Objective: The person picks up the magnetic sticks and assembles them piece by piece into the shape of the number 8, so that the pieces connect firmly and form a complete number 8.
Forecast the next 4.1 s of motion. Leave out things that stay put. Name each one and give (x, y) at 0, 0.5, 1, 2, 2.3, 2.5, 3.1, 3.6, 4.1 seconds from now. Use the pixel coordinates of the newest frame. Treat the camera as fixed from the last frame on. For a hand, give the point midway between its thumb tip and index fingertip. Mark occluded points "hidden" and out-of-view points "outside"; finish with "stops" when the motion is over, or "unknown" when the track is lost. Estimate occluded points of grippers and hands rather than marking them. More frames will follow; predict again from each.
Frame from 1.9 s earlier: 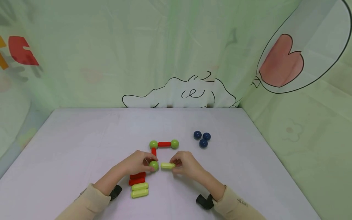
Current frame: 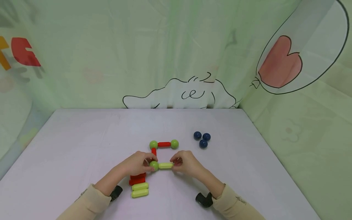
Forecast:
dark blue magnetic ball: (203, 144) (203, 144) (203, 144) (203, 145) (201, 147) (199, 150) (189, 160) (181, 165) (177, 167)
right hand: (180, 165) (193, 154) (205, 145) (210, 144) (208, 146) (207, 149) (198, 159) (190, 164) (186, 166)

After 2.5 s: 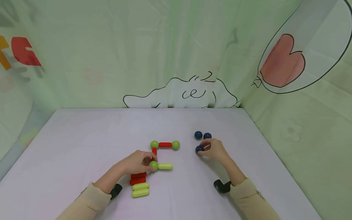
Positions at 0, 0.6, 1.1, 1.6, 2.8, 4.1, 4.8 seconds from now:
dark blue magnetic ball: (200, 150) (190, 160) (182, 165) (178, 168) stops
right hand: (208, 149) (199, 159) (191, 164) (187, 167) (185, 161) (150, 193) (151, 196)

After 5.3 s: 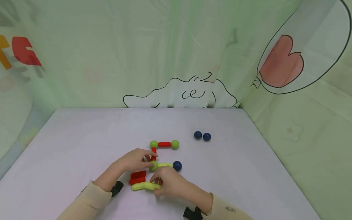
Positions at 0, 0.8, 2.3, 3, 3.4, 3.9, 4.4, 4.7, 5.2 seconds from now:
yellow magnetic stick: (153, 186) (175, 159) (177, 154) (175, 155) (175, 154) (175, 152) (175, 152) (174, 153) (176, 150)
left hand: (164, 161) (168, 147) (173, 158) (173, 158) (172, 157) (172, 155) (166, 155) (163, 161) (164, 161)
right hand: (161, 187) (183, 160) (186, 154) (185, 154) (184, 152) (184, 150) (185, 148) (180, 151) (163, 171)

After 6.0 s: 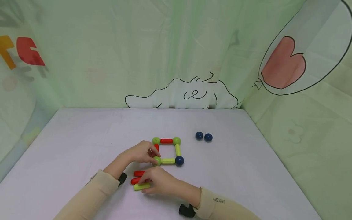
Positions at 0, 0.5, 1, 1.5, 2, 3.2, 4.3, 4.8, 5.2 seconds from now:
yellow magnetic stick: (142, 186) (143, 190) (146, 191) (152, 189) (157, 181) (157, 173) stops
right hand: (149, 188) (152, 190) (154, 192) (160, 189) (165, 181) (165, 172) (167, 172) (163, 173) (171, 157)

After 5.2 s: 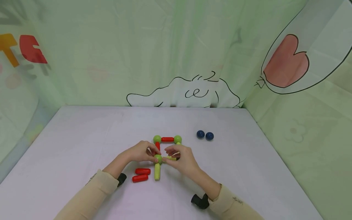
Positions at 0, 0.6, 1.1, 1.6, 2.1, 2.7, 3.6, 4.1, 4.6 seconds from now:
yellow magnetic stick: (157, 172) (157, 172) (157, 172) (158, 166) (158, 163) stops
dark blue magnetic ball: (181, 159) (181, 159) (181, 159) (180, 154) (180, 152) stops
dark blue magnetic ball: (210, 136) (210, 136) (210, 136) (210, 136) (210, 136) (209, 139) (199, 151) (187, 160) (175, 168)
left hand: (168, 158) (167, 159) (168, 159) (168, 154) stops
right hand: (172, 155) (194, 139) (210, 132) (217, 132) (218, 135) (217, 138) (208, 151) (196, 159) (183, 167)

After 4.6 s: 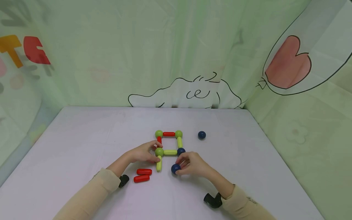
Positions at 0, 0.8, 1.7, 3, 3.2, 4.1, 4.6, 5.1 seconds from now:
dark blue magnetic ball: (176, 169) (162, 177) (159, 175) stops
red magnetic stick: (144, 172) (144, 172) (144, 172) (144, 172) (144, 172) (144, 172) (149, 168) (161, 166)
right hand: (184, 168) (170, 177) (168, 176) (156, 171) (154, 170) (154, 171) (158, 169) (170, 168)

